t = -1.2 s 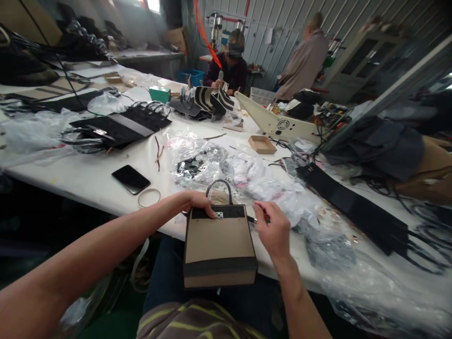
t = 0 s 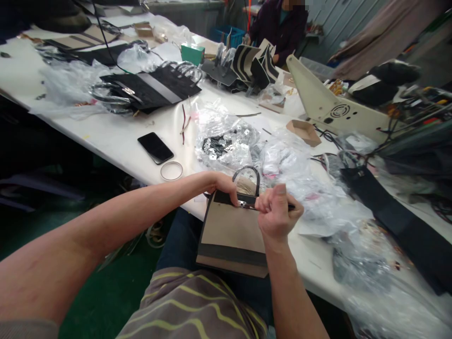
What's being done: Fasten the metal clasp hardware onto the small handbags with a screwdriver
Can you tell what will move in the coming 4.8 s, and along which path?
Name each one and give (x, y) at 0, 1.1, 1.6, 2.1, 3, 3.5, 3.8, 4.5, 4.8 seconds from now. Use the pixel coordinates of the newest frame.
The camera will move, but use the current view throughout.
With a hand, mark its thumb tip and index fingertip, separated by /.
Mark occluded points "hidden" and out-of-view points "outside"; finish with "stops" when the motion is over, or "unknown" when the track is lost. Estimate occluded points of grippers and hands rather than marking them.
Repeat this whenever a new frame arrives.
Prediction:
flat dark metal screwdriver tool: (270, 207) (263, 203) (260, 198) (270, 203) (274, 203) (262, 198) (258, 193) (265, 211) (256, 197)
right hand: (280, 184)/(272, 210) (270, 179)/(267, 205) (262, 177)/(262, 202) (279, 177)/(273, 204) (289, 171)/(282, 200) (277, 167)/(272, 196) (269, 152)/(268, 182) (281, 182)/(271, 209) (261, 156)/(261, 184)

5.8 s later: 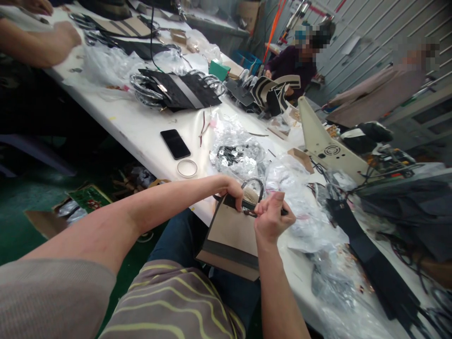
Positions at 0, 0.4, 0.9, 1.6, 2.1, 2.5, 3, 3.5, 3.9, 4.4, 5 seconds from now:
small tan and black handbag: (230, 234) (229, 236) (231, 235) (233, 234) (240, 233) (246, 238) (250, 258) (249, 235) (239, 229) (236, 234) (238, 234)
flat dark metal screwdriver tool: (266, 213) (262, 207) (261, 193) (270, 208) (290, 241) hidden hidden hidden hidden hidden (291, 234)
right hand: (282, 192)/(268, 212) (274, 186)/(262, 207) (270, 158)/(269, 182) (300, 191)/(286, 212) (292, 210)/(292, 217) (281, 226)/(271, 222) (281, 248)/(273, 239) (278, 219)/(272, 214) (264, 214)/(263, 214) (264, 215)/(261, 218) (263, 212)/(260, 202)

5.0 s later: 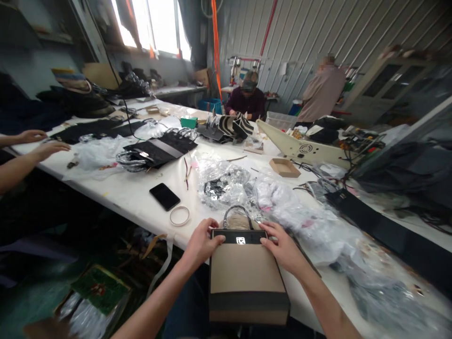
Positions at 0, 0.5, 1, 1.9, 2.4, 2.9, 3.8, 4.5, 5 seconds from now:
small tan and black handbag: (246, 273) (242, 268) (244, 259) (245, 267) (241, 273) stops
left hand: (221, 238)/(219, 230) (220, 237)/(221, 237) (222, 238)/(222, 236) (228, 236)/(220, 231) stops
right hand: (263, 238)/(258, 226) (263, 241)/(257, 228) (264, 241)/(259, 229) (266, 241)/(268, 226) (331, 270)/(331, 257) (409, 301)/(396, 288) (336, 226)/(336, 220) (350, 265)/(344, 264) (355, 272)/(351, 274)

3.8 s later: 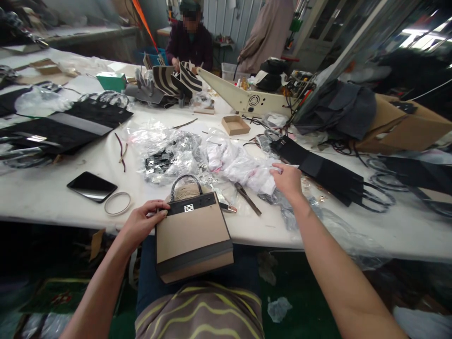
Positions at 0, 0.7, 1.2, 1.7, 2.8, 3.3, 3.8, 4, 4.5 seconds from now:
right hand: (271, 170)/(273, 166) (280, 198)/(276, 199) (282, 203)/(280, 205) (299, 198)/(296, 196) (304, 190)/(302, 190) (289, 193)/(289, 190) (313, 181)/(318, 181) (313, 181)/(320, 182) unknown

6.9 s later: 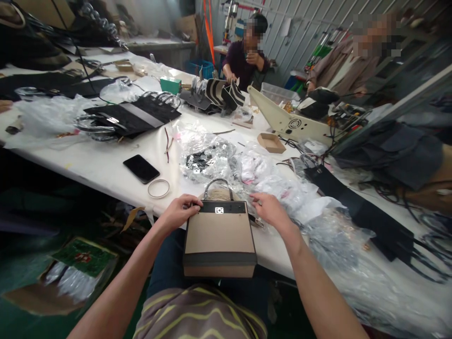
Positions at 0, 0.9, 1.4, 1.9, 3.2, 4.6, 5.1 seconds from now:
small tan and black handbag: (220, 237) (219, 240) (218, 240) (218, 240) (213, 243) (208, 246) (210, 247)
small metal strap loop: hidden hidden hidden hidden (211, 205) (192, 208) (199, 208)
right hand: (254, 203)/(248, 200) (250, 197)/(250, 197) (255, 196)/(256, 193) (257, 199)/(260, 195) (211, 205)/(210, 201) (198, 213)/(194, 211) (201, 208)/(198, 203)

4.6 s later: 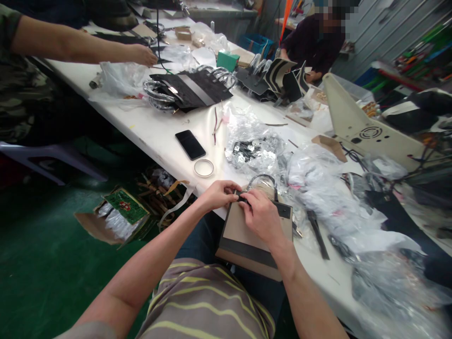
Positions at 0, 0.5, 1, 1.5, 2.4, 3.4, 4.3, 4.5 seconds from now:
small tan and black handbag: (249, 237) (252, 239) (252, 237) (253, 236) (261, 235) stops
small metal strap loop: (239, 196) (248, 199) (242, 194) (243, 199) stops
left hand: (239, 199)/(242, 192) (240, 200)/(242, 193) (240, 199)/(242, 192) (241, 200)/(242, 193) (242, 200)/(243, 193) (278, 211)/(286, 198) (281, 212)/(284, 201) (281, 212)/(285, 202)
right hand: (244, 202)/(239, 199) (251, 199)/(247, 193) (246, 198)/(242, 196) (264, 207)/(257, 200) (297, 228)/(286, 228) (291, 217)/(285, 212) (294, 214)/(290, 209) (294, 213)/(288, 210)

